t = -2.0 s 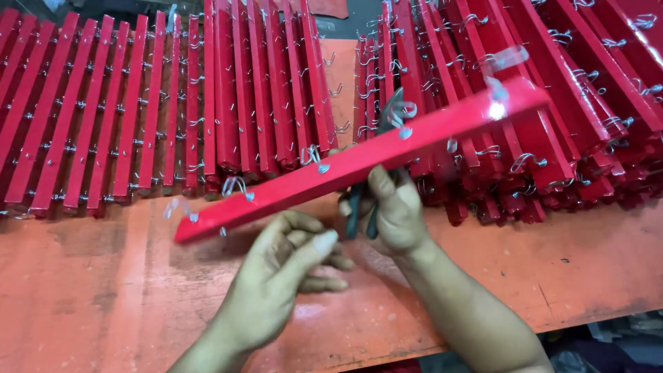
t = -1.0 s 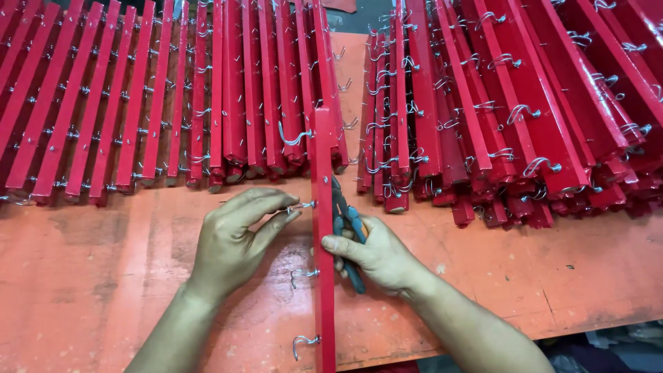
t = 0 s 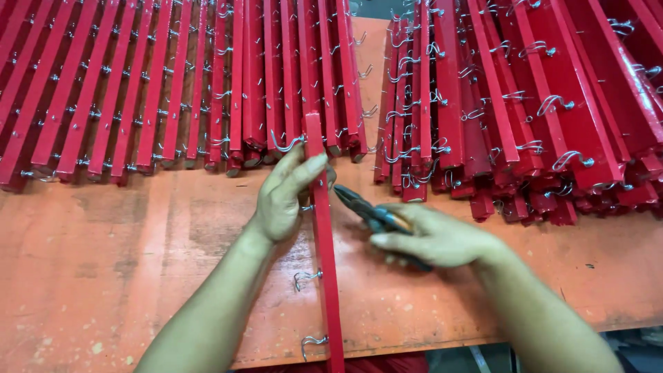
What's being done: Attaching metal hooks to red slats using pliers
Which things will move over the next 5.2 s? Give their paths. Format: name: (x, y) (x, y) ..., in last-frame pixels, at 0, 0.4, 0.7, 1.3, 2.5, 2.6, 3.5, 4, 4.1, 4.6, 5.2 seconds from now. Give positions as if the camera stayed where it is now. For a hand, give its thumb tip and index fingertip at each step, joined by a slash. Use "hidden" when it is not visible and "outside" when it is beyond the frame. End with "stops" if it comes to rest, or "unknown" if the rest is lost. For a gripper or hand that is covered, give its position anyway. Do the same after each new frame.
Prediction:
pliers with blue and orange handles: (378, 220) (388, 232) (388, 231) (377, 229) (368, 253) (368, 250) (360, 251) (357, 252) (353, 251) (352, 248) (358, 244)
left hand: (319, 163)/(330, 160) (339, 181)/(337, 169) (342, 186)/(339, 172) (321, 177)/(325, 166) (309, 166)/(322, 164) (307, 166)/(320, 162) (307, 167)/(318, 164) (313, 171)/(319, 167) (308, 165)/(319, 164) (294, 151)/(324, 164) (299, 141)/(299, 120)
right hand: (374, 240)/(373, 238) (393, 248)/(387, 253) (396, 237)/(393, 251) (375, 218)/(381, 247) (365, 258)/(342, 251) (366, 256)/(346, 255) (362, 258)/(345, 262) (357, 257)/(344, 264) (350, 251)/(352, 271) (352, 250)/(334, 257) (337, 272)/(334, 250)

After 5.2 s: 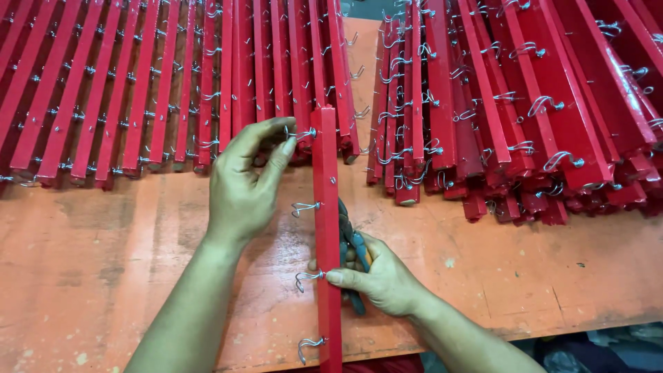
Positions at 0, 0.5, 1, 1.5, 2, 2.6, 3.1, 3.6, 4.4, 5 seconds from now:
red slat with metal hooks: (327, 240) (321, 251) (315, 259) (308, 267) (318, 272) (313, 268) (303, 263) (302, 252) (303, 229) (301, 242)
pliers with blue and orange handles: (351, 247) (347, 256) (338, 261) (349, 244) (374, 196) (365, 183) (322, 210) (327, 221) (341, 207) (345, 227)
left hand: (290, 143)/(290, 122) (220, 75)/(287, 72) (263, 85)/(312, 120) (278, 113)/(298, 133) (305, 128)/(313, 146) (298, 124)/(308, 142) (278, 115)/(293, 137) (263, 74)/(292, 110) (296, 174)/(301, 192) (310, 184)/(305, 201)
right hand: (330, 276)/(328, 253) (324, 290)/(320, 262) (318, 294)/(317, 269) (345, 273)/(339, 250) (375, 197)/(361, 206) (362, 173)/(364, 198) (330, 193)/(310, 226) (307, 259)/(330, 238) (330, 224)/(327, 201) (349, 197)/(343, 193)

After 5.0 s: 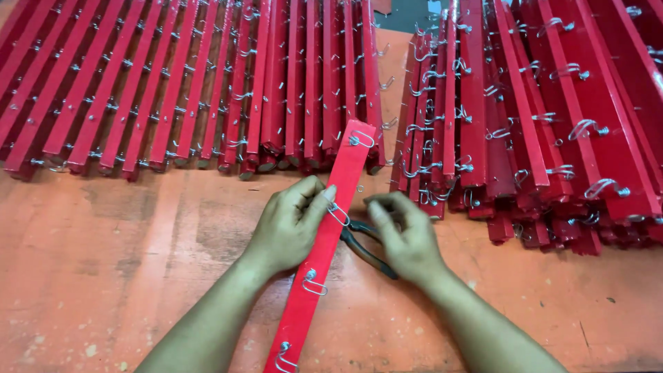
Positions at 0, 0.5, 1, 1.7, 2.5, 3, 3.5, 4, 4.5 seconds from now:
red slat with metal hooks: (322, 249) (343, 259) (347, 260) (350, 261) (351, 263) (352, 261) (352, 263) (348, 261) (349, 257)
left hand: (336, 190)/(329, 207) (355, 211)/(347, 226) (361, 211)/(352, 228) (361, 210)/(351, 228) (363, 215)/(355, 232) (363, 212)/(356, 232) (364, 213)/(356, 229) (359, 208)/(352, 232) (360, 207)/(354, 224)
right hand: (373, 207)/(366, 202) (383, 207)/(374, 216) (388, 209)/(380, 212) (387, 209)/(382, 209) (392, 206)/(381, 222) (390, 212)/(386, 207) (387, 199)/(382, 220) (389, 209)/(384, 205) (385, 202)/(375, 221)

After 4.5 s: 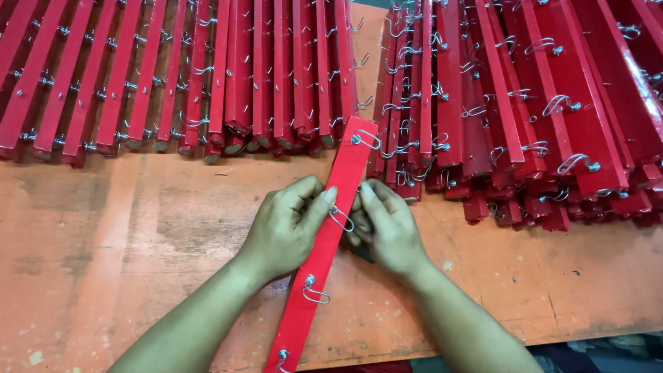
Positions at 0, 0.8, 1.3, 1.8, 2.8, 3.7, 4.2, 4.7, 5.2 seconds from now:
red slat with metal hooks: (322, 247) (324, 248) (326, 244) (324, 248) (283, 224) (293, 161) (271, 152) (270, 154) (266, 150)
left hand: (332, 193)/(327, 212) (331, 191)/(323, 212) (333, 189)/(325, 211) (331, 190)/(324, 216) (262, 141)/(269, 167) (277, 153)/(286, 147) (253, 141)/(263, 135) (247, 139)/(263, 138) (245, 137)/(261, 136)
right hand: (359, 187)/(349, 207) (355, 181)/(351, 198) (359, 178)/(350, 194) (362, 183)/(356, 191) (301, 251)/(302, 259) (316, 220)/(314, 223) (309, 235)/(308, 255) (304, 261)/(307, 263) (307, 256)/(303, 247)

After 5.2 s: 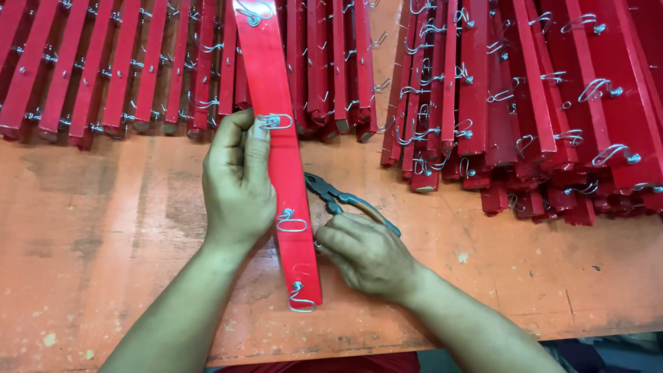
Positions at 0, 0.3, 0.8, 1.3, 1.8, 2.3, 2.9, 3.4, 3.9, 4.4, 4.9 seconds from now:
red slat with metal hooks: (280, 135) (288, 138) (279, 133) (293, 142) (282, 135) (278, 132) (265, 61) (214, 7) (200, 6) (194, 1) (199, 8)
left hand: (259, 120)/(275, 120) (269, 128)/(286, 129) (257, 122)/(271, 119) (274, 129)/(290, 133) (261, 124)/(273, 125) (255, 124)/(272, 122) (231, 112)/(245, 91) (132, 95)/(136, 73) (143, 104)/(148, 78) (151, 123)/(140, 73) (154, 111)/(135, 50)
right hand: (321, 247)/(316, 237) (322, 256)/(316, 250) (327, 242)/(316, 233) (326, 267)/(317, 258) (323, 233)/(323, 256) (319, 240)/(322, 242) (298, 167)/(314, 164) (206, 73)/(235, 75) (188, 62)/(215, 60) (173, 66)/(194, 44) (259, 170)/(274, 149)

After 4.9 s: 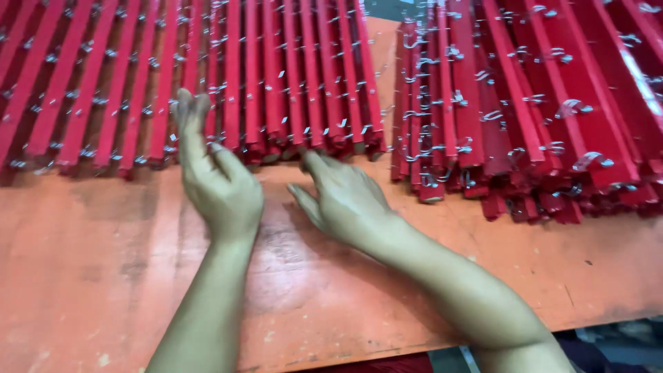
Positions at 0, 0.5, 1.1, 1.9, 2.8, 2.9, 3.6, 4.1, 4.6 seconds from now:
red slat with metal hooks: hidden hidden hidden (638, 54) (549, 19) (503, 50) (372, 183) (372, 221) (361, 241)
left hand: (213, 142)/(203, 94) (327, 163)/(349, 153) (383, 168)/(405, 162) (607, 75)/(614, 48) (546, 68)/(587, 13) (515, 71)/(540, 34) (386, 188)/(367, 182) (345, 132)/(334, 98) (341, 146)/(342, 129)
right hand: (296, 188)/(305, 170) (359, 238)/(373, 205) (375, 238)/(386, 218) (630, 69)/(641, 66) (625, 62)/(651, 45) (592, 74)/(610, 62) (393, 132)/(386, 135) (376, 199)/(363, 197) (363, 230)/(353, 222)

